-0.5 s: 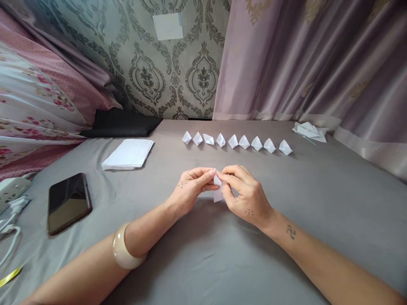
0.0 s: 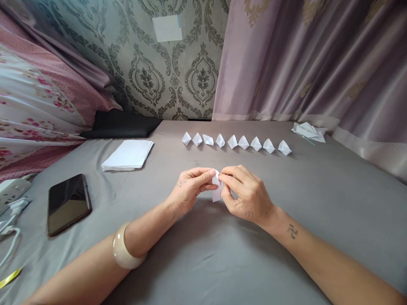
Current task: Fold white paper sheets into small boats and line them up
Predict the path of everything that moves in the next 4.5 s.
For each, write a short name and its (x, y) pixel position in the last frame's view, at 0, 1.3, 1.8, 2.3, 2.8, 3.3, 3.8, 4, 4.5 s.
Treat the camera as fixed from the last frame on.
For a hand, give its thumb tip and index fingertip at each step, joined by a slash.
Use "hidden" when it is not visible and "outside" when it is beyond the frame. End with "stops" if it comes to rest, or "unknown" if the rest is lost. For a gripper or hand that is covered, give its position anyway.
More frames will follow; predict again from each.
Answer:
folded white paper: (217, 186) (219, 187) (221, 189) (220, 196) (218, 204) (216, 205) (216, 191) (223, 182) (222, 184)
left hand: (216, 173)/(217, 174) (217, 173)/(220, 173) (218, 175)/(217, 176) (219, 174)/(219, 179) (217, 175)/(207, 187) (218, 172)/(206, 186) (207, 163)/(209, 183) (217, 173)/(219, 183) (220, 178)/(225, 184)
right hand: (227, 184)/(217, 182) (225, 179)/(216, 172) (221, 177)/(216, 176) (218, 177)/(215, 184) (215, 183)/(219, 194) (214, 181)/(223, 196) (219, 178)/(219, 187) (226, 171)/(224, 179) (226, 171)/(221, 180)

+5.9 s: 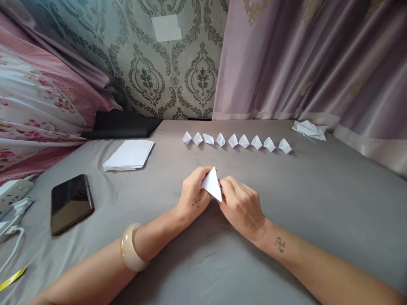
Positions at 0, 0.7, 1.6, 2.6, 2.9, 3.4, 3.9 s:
folded white paper: (212, 184) (213, 188) (216, 182) (221, 189) (217, 186) (217, 182) (218, 182)
left hand: (209, 182)/(215, 173) (219, 182)/(212, 178) (216, 179)/(217, 177) (222, 180)/(221, 186) (218, 179)/(216, 184) (221, 180)/(217, 185) (218, 175)/(213, 186)
right hand: (225, 187)/(220, 192) (222, 174)/(216, 178) (221, 178)/(214, 182) (220, 177)/(216, 182) (219, 177)/(216, 181) (219, 180)/(215, 183) (220, 176)/(216, 182)

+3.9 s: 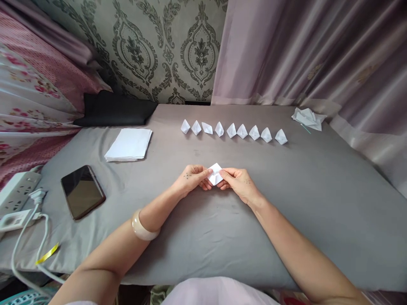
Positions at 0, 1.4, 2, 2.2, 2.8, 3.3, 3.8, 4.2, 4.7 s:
left hand: (216, 169)/(211, 178) (210, 175)/(212, 175) (208, 173)/(210, 173) (206, 171)/(210, 172) (207, 166)/(207, 170) (208, 167)/(206, 169) (206, 166)/(204, 169) (206, 165)/(206, 166) (208, 168)/(217, 168)
right hand: (218, 171)/(214, 174) (225, 181)/(211, 173) (221, 178)/(214, 173) (221, 174)/(215, 173) (222, 168)/(220, 171) (221, 166)/(221, 171) (221, 166)/(222, 172) (222, 166)/(224, 171) (231, 162)/(227, 161)

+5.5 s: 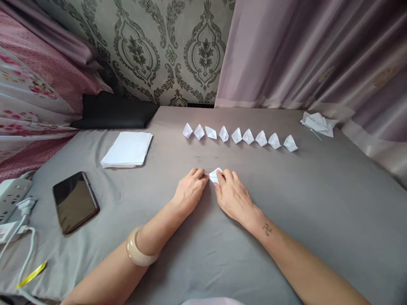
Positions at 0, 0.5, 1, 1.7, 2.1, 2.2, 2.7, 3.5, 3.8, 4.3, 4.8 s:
folded white paper: (216, 175) (217, 177) (217, 185) (215, 191) (212, 166) (211, 167) (211, 171) stops
left hand: (202, 181)/(209, 180) (195, 174)/(205, 177) (194, 174)/(205, 175) (208, 176)/(209, 175) (212, 170)/(211, 169) (211, 169)/(211, 170) (211, 172)/(210, 174) (206, 178)/(206, 180) (204, 174)/(204, 176) (206, 175)/(205, 175) (209, 176)/(209, 177)
right hand: (216, 183)/(216, 172) (217, 172)/(217, 169) (221, 177)/(224, 180) (221, 191)/(224, 188) (213, 174)/(213, 170) (211, 175)/(211, 171) (215, 172)/(213, 174) (217, 178)/(215, 181) (217, 175)/(216, 178) (217, 175)/(217, 178) (213, 179)/(210, 178)

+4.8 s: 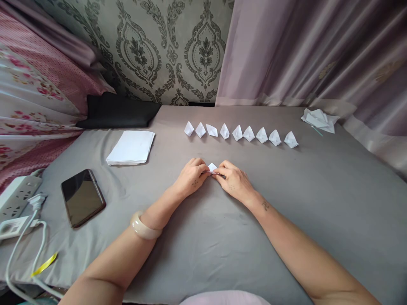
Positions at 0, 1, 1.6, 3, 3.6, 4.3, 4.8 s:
left hand: (210, 172)/(210, 173) (206, 169)/(206, 173) (205, 170)/(203, 175) (201, 176)/(209, 176) (196, 173)/(202, 174) (202, 172)/(200, 173) (204, 172)/(203, 172)
right hand: (215, 175)/(211, 174) (218, 169)/(219, 175) (218, 170)/(221, 176) (218, 177)/(210, 175) (210, 182)/(209, 173) (212, 180)/(211, 178) (214, 172)/(212, 167)

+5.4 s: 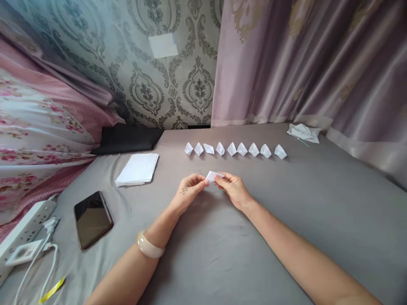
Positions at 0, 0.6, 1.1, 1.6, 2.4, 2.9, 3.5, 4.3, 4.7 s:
folded white paper: (212, 176) (216, 179) (215, 178) (213, 182) (211, 179) (211, 184) (212, 190) (211, 184) (210, 187)
left hand: (209, 181)/(207, 183) (215, 185)/(214, 191) (216, 185)/(214, 189) (216, 183)/(212, 185) (211, 181)/(211, 182) (210, 180)/(214, 183) (213, 188)/(213, 192) (212, 181)/(212, 181) (211, 180)/(210, 186)
right hand: (215, 177)/(213, 175) (221, 172)/(217, 180) (215, 177)/(215, 182) (213, 180)/(213, 183) (212, 180)/(213, 180) (214, 184)/(212, 184) (214, 189)/(215, 189) (212, 184)/(215, 177) (209, 184)/(213, 191)

